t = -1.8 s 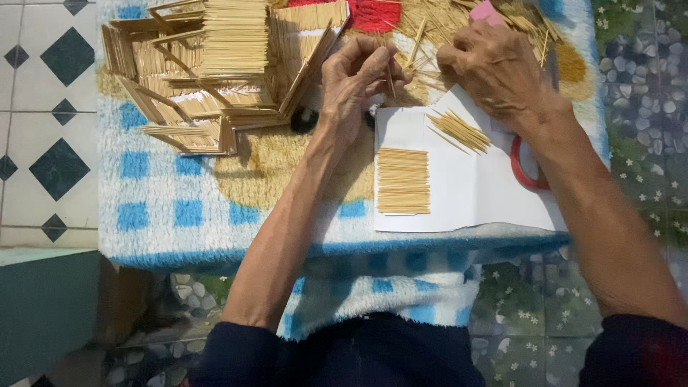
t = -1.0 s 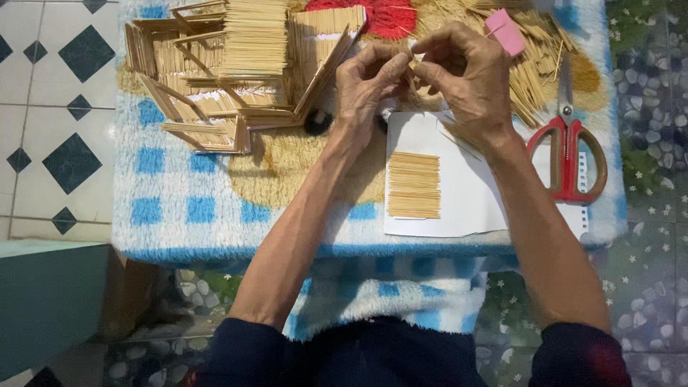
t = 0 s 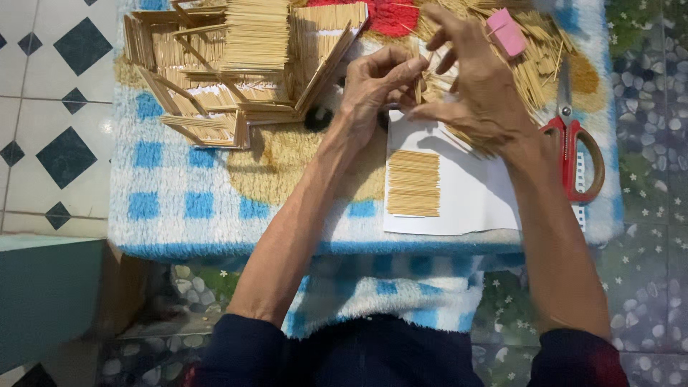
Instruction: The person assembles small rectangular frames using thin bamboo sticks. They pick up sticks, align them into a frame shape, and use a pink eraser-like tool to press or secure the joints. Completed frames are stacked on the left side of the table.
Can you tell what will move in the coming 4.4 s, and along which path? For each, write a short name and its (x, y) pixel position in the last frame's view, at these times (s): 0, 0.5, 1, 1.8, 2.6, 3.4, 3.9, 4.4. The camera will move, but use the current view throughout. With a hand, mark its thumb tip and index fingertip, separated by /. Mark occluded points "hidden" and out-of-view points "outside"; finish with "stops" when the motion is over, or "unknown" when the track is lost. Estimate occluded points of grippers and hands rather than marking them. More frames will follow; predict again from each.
pink sanding block: (505, 32) (505, 32) (505, 32) (524, 20) (471, 16) (460, 16) (458, 20) (464, 20)
small bunch of thin bamboo sticks: (417, 77) (423, 68) (437, 58) (422, 55) (421, 56) (416, 52) (413, 52) (412, 47)
right hand: (405, 117)/(423, 11) (424, 51)/(427, 50) (446, 48)/(449, 35) (534, 40)/(541, 7) (480, 19)/outside (471, 26)/outside (453, 38)/outside (465, 32)/(474, 0)

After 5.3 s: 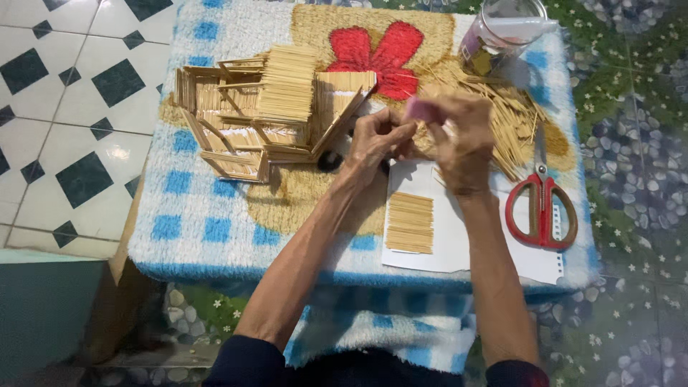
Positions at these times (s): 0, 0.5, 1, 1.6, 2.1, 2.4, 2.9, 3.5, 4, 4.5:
pink sanding block: (424, 111) (429, 106) (437, 102) (427, 105) (451, 110) (452, 110) (453, 110) (451, 108) (452, 95) (452, 99)
small bunch of thin bamboo sticks: (413, 124) (414, 120) (413, 115) (412, 118) (413, 116) (412, 121) (415, 114) (405, 103) (415, 109) (414, 115)
left hand: (416, 126)/(411, 128) (414, 123)/(415, 126) (415, 122)/(408, 127) (410, 120)/(414, 125) (415, 126)/(402, 133) (410, 131)/(413, 134) (416, 119)/(412, 113) (413, 112)/(410, 121) (418, 125)/(412, 132) (415, 126)/(415, 123)
right hand: (423, 118)/(431, 96) (433, 114)/(438, 93) (434, 115)/(442, 90) (428, 114)/(435, 91) (454, 110)/(462, 78) (425, 114)/(412, 108) (412, 126)/(411, 129) (451, 114)/(468, 103) (452, 102)/(466, 87) (460, 106)/(454, 86)

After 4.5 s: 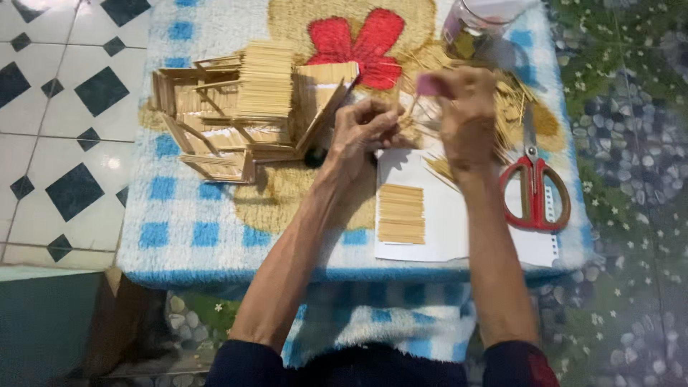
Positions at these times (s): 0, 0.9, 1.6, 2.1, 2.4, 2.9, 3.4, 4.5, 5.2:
pink sanding block: (433, 85) (432, 81) (430, 80) (420, 84) (425, 85) (405, 98) (435, 97) (457, 99) (450, 97)
right hand: (442, 91)/(434, 71) (434, 86)/(440, 67) (444, 89)/(441, 61) (426, 91)/(430, 67) (437, 94)/(434, 69) (406, 103)/(405, 81) (428, 98)/(439, 83) (405, 107)/(406, 107) (433, 105)/(445, 86)

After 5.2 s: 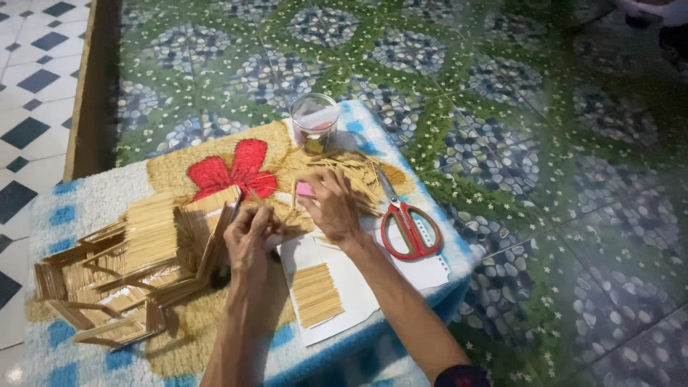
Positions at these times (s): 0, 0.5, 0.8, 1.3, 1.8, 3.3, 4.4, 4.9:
pink sanding block: (305, 189) (304, 187) (309, 179) (294, 188) (290, 187) hidden (270, 203) (261, 209)
small bunch of thin bamboo sticks: (264, 204) (267, 202) (266, 203) (266, 212) (271, 210) (281, 202) (271, 214) (276, 214)
left hand: (268, 208)/(271, 212) (277, 216)/(275, 209) (277, 216)/(274, 207) (281, 216)/(278, 211) (275, 218)/(273, 212) (285, 215)/(285, 213) (274, 218)/(274, 218) (276, 215)/(274, 216)
right hand: (298, 198)/(300, 182) (308, 196)/(299, 178) (313, 191)/(308, 169) (298, 194)/(285, 189) (287, 188)/(283, 178) (271, 203)/(279, 204) (279, 209)/(272, 198) (268, 215)/(262, 203)

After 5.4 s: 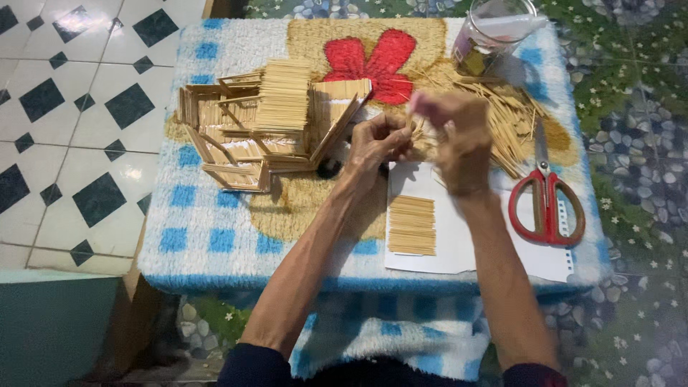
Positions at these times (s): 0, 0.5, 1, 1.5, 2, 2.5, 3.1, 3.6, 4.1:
pink sanding block: (426, 105) (449, 101) hidden hidden hidden hidden (451, 114) (472, 98) (461, 98)
small bunch of thin bamboo sticks: (410, 121) (412, 119) (426, 129) (432, 124) (429, 128) (431, 127) (415, 116) (409, 115) (413, 123)
left hand: (413, 131)/(408, 130) (411, 130)/(409, 127) (423, 137)/(420, 142) (431, 127)/(427, 134) (426, 129)/(421, 132) (431, 133)/(425, 134) (418, 130)/(414, 130) (414, 131)/(411, 127) (414, 130)/(410, 126)
right hand: (422, 113)/(420, 104) (451, 107)/(453, 91) (428, 117)/(428, 121) (433, 109)/(436, 119) (429, 111)/(435, 120) (430, 110)/(434, 116) (449, 115)/(446, 104) (461, 103)/(474, 78) (453, 98)/(467, 80)

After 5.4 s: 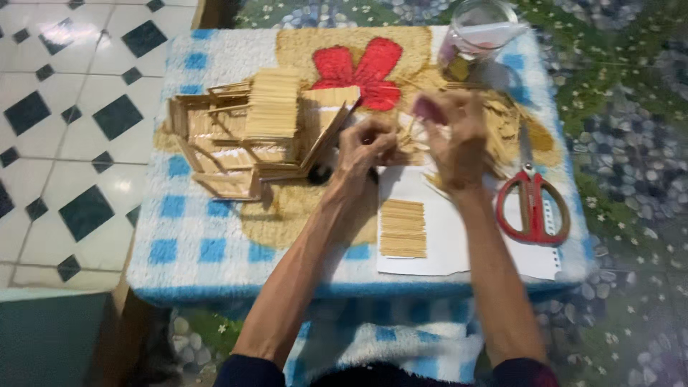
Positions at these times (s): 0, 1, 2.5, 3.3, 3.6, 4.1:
pink sanding block: (429, 110) (449, 121) (395, 123) (406, 134) (410, 138) (410, 139)
small bunch of thin bamboo sticks: (394, 126) (402, 131) (391, 135) (403, 137) (418, 156) (444, 188)
left hand: (396, 137)/(394, 134) (400, 125)/(397, 120) (396, 139)/(392, 136) stops
right hand: (424, 116)/(426, 96) (405, 124)/(402, 124) (397, 130)/(395, 104) (399, 125)/(405, 122) (444, 124)/(441, 130) (437, 157)/(438, 155)

